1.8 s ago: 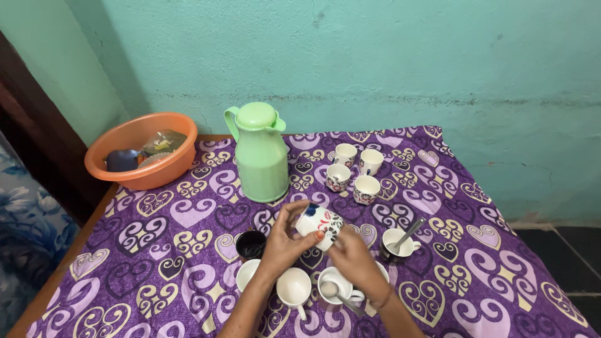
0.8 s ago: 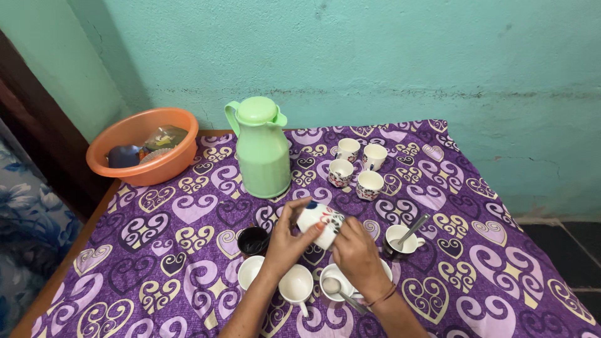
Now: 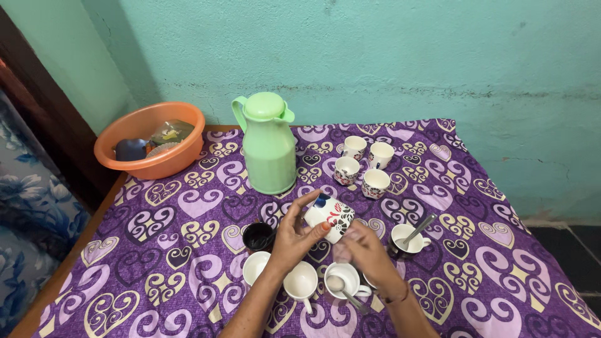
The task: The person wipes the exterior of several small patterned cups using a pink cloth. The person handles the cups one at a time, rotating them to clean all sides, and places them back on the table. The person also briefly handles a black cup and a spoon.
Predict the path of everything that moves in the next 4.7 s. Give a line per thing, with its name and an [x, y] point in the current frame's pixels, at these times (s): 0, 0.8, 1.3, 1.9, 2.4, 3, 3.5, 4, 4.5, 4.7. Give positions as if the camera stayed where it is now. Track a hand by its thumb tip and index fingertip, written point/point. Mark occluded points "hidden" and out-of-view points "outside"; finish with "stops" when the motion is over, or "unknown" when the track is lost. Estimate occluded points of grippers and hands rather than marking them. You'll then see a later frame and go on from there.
white floral-patterned cup with blue base: [330, 217] [319, 212] [322, 211] [320, 212] [327, 213] [317, 222] [319, 223] [317, 228] [328, 241] [328, 218]
pink cloth: [343, 248] [340, 240] [344, 237] [343, 237] [350, 240] [340, 246] [331, 253] [348, 241] [366, 230] [355, 225]
left hand: [328, 224]/[319, 193] [320, 215]/[312, 187] [321, 219]/[311, 189] [318, 216]/[311, 188] [328, 225]/[318, 191] [317, 211]/[313, 198] [309, 209]/[313, 206] [325, 227]/[322, 204] [324, 237]/[327, 209] [323, 219]/[317, 217]
right hand: [338, 237]/[328, 230] [337, 237]/[330, 224] [343, 230]/[335, 223] [334, 241]/[326, 232] [342, 237]/[333, 226] [328, 248]/[326, 230] [323, 253]/[322, 236] [328, 259]/[326, 235] [346, 243]/[350, 225] [344, 229]/[344, 211]

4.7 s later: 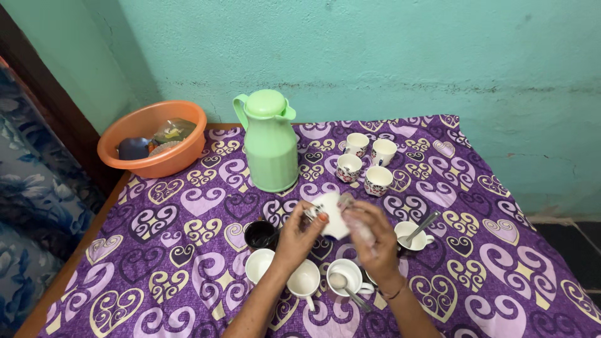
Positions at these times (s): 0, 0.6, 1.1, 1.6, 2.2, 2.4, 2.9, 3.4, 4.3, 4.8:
white floral-patterned cup with blue base: [331, 216] [326, 210] [342, 218] [341, 218] [340, 221] [350, 222] [335, 204] [329, 198] [336, 220] [342, 213]
pink cloth: [359, 223] [340, 224] [354, 217] [347, 216] [345, 221] [348, 221] [356, 221] [353, 224] [344, 212] [366, 211]
left hand: [326, 217]/[320, 215] [330, 222]/[324, 218] [334, 235]/[338, 223] [331, 230]/[335, 219] [331, 234]/[335, 221] [333, 238]/[338, 225] [323, 224]/[332, 212] [318, 222]/[324, 209] [333, 232]/[333, 217] [333, 225]/[320, 192]
right hand: [347, 228]/[347, 210] [336, 240]/[336, 213] [339, 236]/[344, 212] [336, 236]/[334, 214] [339, 238]/[333, 217] [378, 207]/[354, 194] [370, 207]/[352, 188] [367, 211]/[349, 199] [346, 230]/[340, 208] [351, 223]/[364, 188]

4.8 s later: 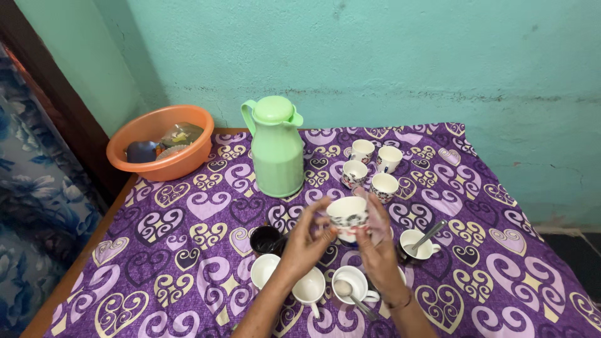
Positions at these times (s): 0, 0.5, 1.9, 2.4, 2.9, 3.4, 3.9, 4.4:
white floral-patterned cup with blue base: [348, 219] [332, 221] [335, 226] [325, 218] [323, 222] [326, 225] [327, 222] [341, 226]
pink cloth: [373, 218] [367, 219] hidden [353, 233] [354, 227] [355, 220] stops
left hand: [339, 231]/[326, 198] [340, 243]/[321, 190] [338, 231]/[328, 199] [321, 216]/[319, 192] [321, 215]/[318, 196] [328, 221]/[321, 198] [320, 217]/[318, 196] [336, 232]/[329, 202]
right hand: [358, 229]/[370, 195] [374, 218]/[366, 205] [348, 244]/[341, 236] [350, 246]/[343, 230] [342, 248]/[335, 236] [346, 239]/[344, 232] [347, 241]/[343, 235] [349, 243]/[345, 237]

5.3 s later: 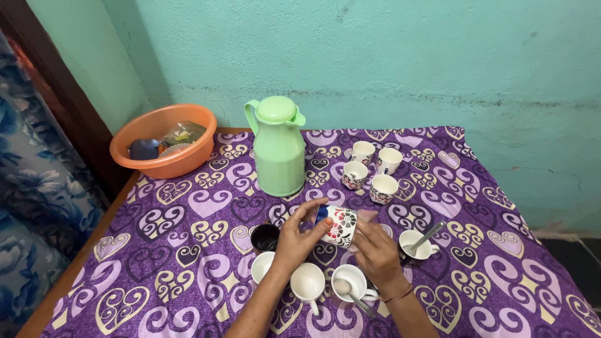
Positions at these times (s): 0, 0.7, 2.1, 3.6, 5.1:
left hand: [332, 223]/[327, 201] [332, 224]/[329, 201] [334, 227]/[330, 206] [343, 241]/[326, 193] [340, 228]/[323, 196]
right hand: [351, 240]/[347, 229] [351, 245]/[347, 234] [349, 248]/[343, 237] [360, 242]/[362, 219] [364, 231]/[366, 206]

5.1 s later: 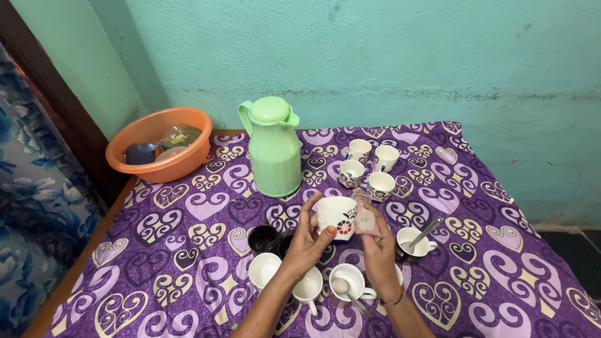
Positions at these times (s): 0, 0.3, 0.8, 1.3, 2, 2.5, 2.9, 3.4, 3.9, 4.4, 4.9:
white floral-patterned cup with blue base: [336, 219] [328, 220] [327, 218] [329, 220] [330, 217] [330, 224] [324, 215] [317, 216] [326, 221] [328, 222] [328, 225]
pink cloth: [365, 216] [355, 226] [355, 226] [360, 222] [362, 221] [359, 223] [348, 234] [348, 231] [359, 230] [354, 236] [350, 238]
left hand: [334, 227]/[318, 195] [338, 237]/[325, 200] [335, 233]/[326, 203] [336, 240]/[325, 205] [334, 238]/[318, 196] [336, 241]/[321, 204] [330, 228]/[310, 199] [334, 236]/[318, 204] [330, 235]/[319, 198] [330, 240]/[338, 211] [329, 242]/[338, 212]
right hand: [359, 230]/[360, 205] [355, 239]/[352, 215] [355, 239]/[351, 216] [361, 235]/[357, 209] [358, 230]/[355, 206] [354, 235]/[359, 207] [344, 247]/[340, 226] [347, 244]/[345, 221] [357, 240]/[365, 213] [349, 236]/[349, 225] [348, 238]/[345, 226]

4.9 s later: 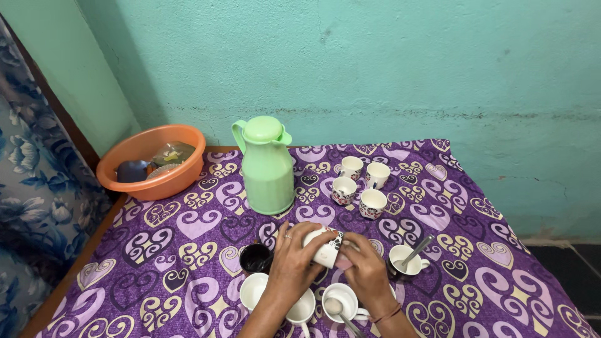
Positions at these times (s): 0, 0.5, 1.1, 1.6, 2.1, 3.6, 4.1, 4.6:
white floral-patterned cup with blue base: [322, 246] [313, 241] [318, 245] [315, 238] [312, 234] [319, 234] [327, 235] [319, 237]
pink cloth: [345, 258] [335, 256] [343, 253] [360, 253] [343, 259] [347, 252] [355, 254] [365, 245]
left hand: [324, 263]/[332, 233] [321, 265]/[321, 225] [322, 265]/[327, 230] [327, 258]/[305, 220] [302, 237]/[314, 235] [311, 238]/[300, 216] [335, 266]/[313, 215] [324, 254]/[310, 218]
right hand: [342, 259]/[340, 246] [335, 262]/[330, 244] [338, 261]/[333, 249] [361, 253]/[348, 246] [338, 269]/[335, 252] [350, 254]/[340, 234] [351, 248]/[349, 222] [363, 254]/[366, 231]

